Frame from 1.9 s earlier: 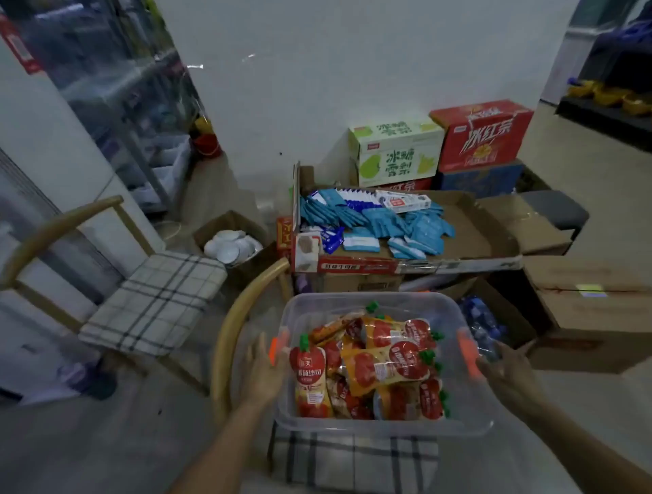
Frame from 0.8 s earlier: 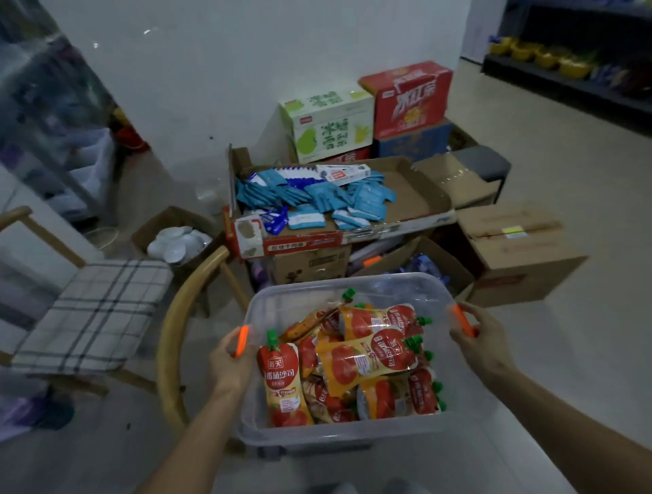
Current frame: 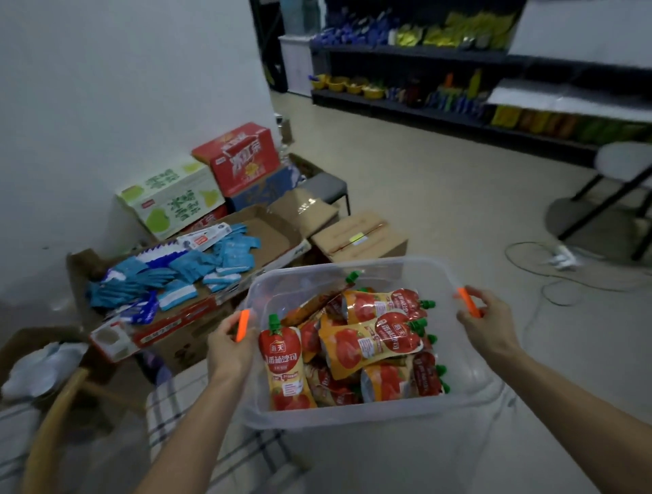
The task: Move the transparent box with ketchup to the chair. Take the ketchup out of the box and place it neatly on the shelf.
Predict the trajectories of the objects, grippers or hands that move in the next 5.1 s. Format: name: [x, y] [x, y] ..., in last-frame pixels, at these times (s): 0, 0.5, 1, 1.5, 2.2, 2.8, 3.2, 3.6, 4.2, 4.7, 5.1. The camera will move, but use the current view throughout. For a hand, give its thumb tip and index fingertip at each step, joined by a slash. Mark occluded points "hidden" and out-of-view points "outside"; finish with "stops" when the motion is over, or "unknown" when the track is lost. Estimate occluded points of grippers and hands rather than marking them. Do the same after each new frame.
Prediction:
transparent plastic box with orange latches: [365, 342] [440, 262] [499, 178] [547, 125] [581, 96] [645, 108] outside outside outside stops
ketchup pouch with green cap: [284, 367] [284, 367] [284, 367] [284, 367] [284, 367] [284, 367] [284, 367] [284, 367] outside outside outside
ketchup pouch with green cap: [371, 340] [371, 340] [371, 340] [371, 340] [371, 340] [371, 340] [371, 340] [371, 340] outside outside outside
left hand: [256, 318]/[251, 310] [359, 227]/[357, 228] [436, 144]/[431, 143] [496, 99]/[491, 98] [549, 67]/[548, 65] [629, 77]/[628, 74] outside outside outside outside outside
right hand: [456, 303]/[463, 287] [528, 245]/[531, 234] [573, 165]/[581, 164] [614, 106]/[622, 111] [640, 89]/[648, 90] outside outside outside outside outside outside

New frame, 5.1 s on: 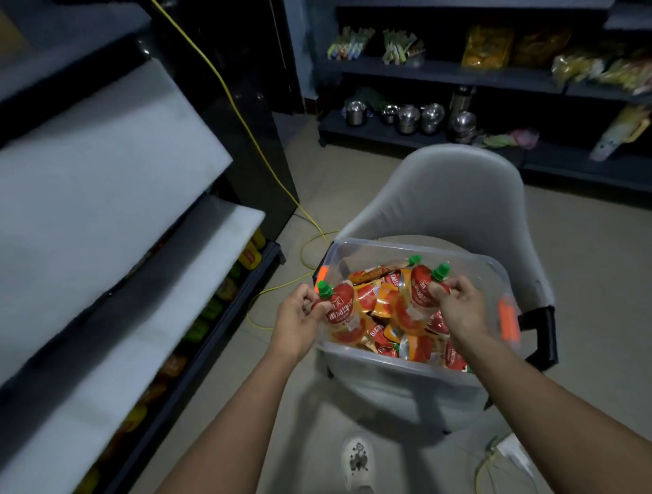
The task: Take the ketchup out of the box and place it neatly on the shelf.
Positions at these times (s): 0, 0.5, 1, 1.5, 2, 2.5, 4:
ketchup pouch with green cap: [343, 313] [160, 390] outside hidden outside outside outside
ketchup pouch with green cap: [418, 298] [260, 326] outside hidden outside outside outside
left hand: [327, 306]/[316, 310] [70, 389]/[57, 405] unknown
right hand: [432, 285]/[438, 290] [244, 270]/[253, 270] unknown

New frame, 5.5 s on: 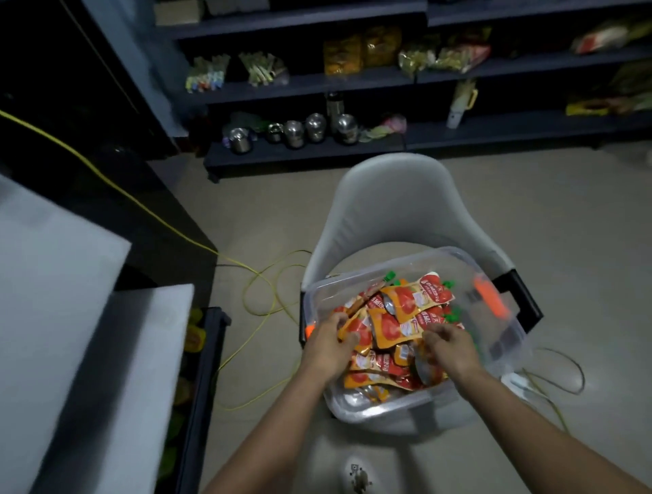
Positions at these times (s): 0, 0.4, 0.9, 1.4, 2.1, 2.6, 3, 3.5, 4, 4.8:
ketchup pouch with green cap: [402, 326] [403, 331] [403, 333] [408, 314] outside hidden hidden hidden hidden hidden
ketchup pouch with green cap: [362, 299] [369, 289] [367, 290] [333, 327] hidden hidden hidden hidden hidden hidden
left hand: [359, 333]/[351, 317] [367, 289]/[359, 279] [365, 284]/[365, 289] [308, 310]/[318, 312] unknown
right hand: [424, 336]/[423, 333] [434, 299]/[435, 301] [431, 295]/[430, 298] [424, 292]/[420, 295] unknown

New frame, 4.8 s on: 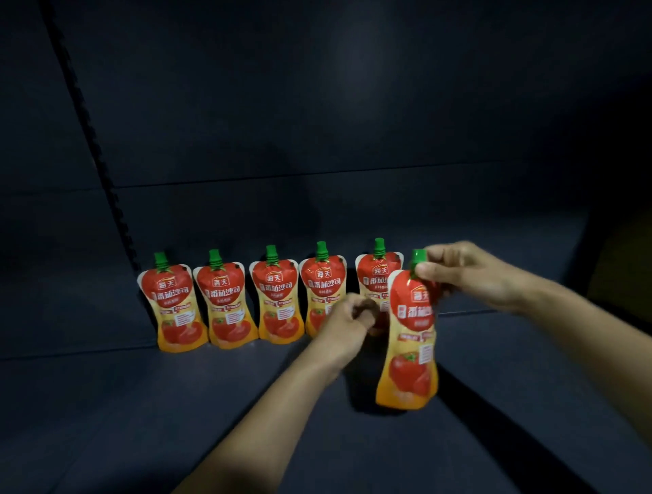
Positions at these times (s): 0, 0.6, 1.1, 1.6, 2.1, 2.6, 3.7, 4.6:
ketchup pouch with green cap: [411, 337] [428, 302] [425, 288] stops
left hand: [373, 309]/[380, 308] [383, 306]/[372, 278] [392, 282]/[374, 239] [388, 292]/[378, 242] outside/[521, 423] unknown
right hand: [416, 270]/[411, 281] [431, 256]/[433, 264] [423, 247]/[426, 248] [436, 264]/[447, 234] outside/[583, 470] unknown

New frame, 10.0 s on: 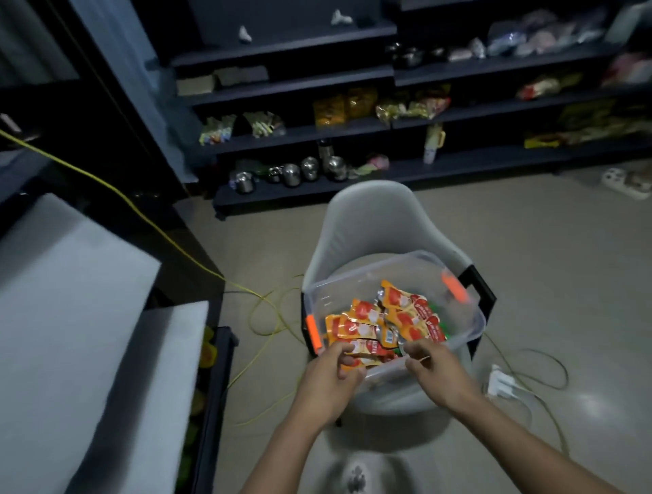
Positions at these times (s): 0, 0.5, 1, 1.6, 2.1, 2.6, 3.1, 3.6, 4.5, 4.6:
ketchup pouch with green cap: [365, 312] [365, 312] [368, 320] [353, 319] [322, 358] outside hidden hidden hidden hidden
ketchup pouch with green cap: [410, 319] [410, 319] [409, 320] [405, 314] [357, 345] outside hidden hidden hidden hidden
left hand: [364, 371]/[357, 350] [369, 307]/[366, 299] [376, 320]/[372, 304] [364, 327]/[359, 323] [325, 345]/[329, 340] outside unknown
right hand: [406, 362]/[401, 352] [418, 317]/[415, 317] [402, 313]/[424, 335] [381, 308]/[395, 316] [325, 342]/[335, 337] outside unknown

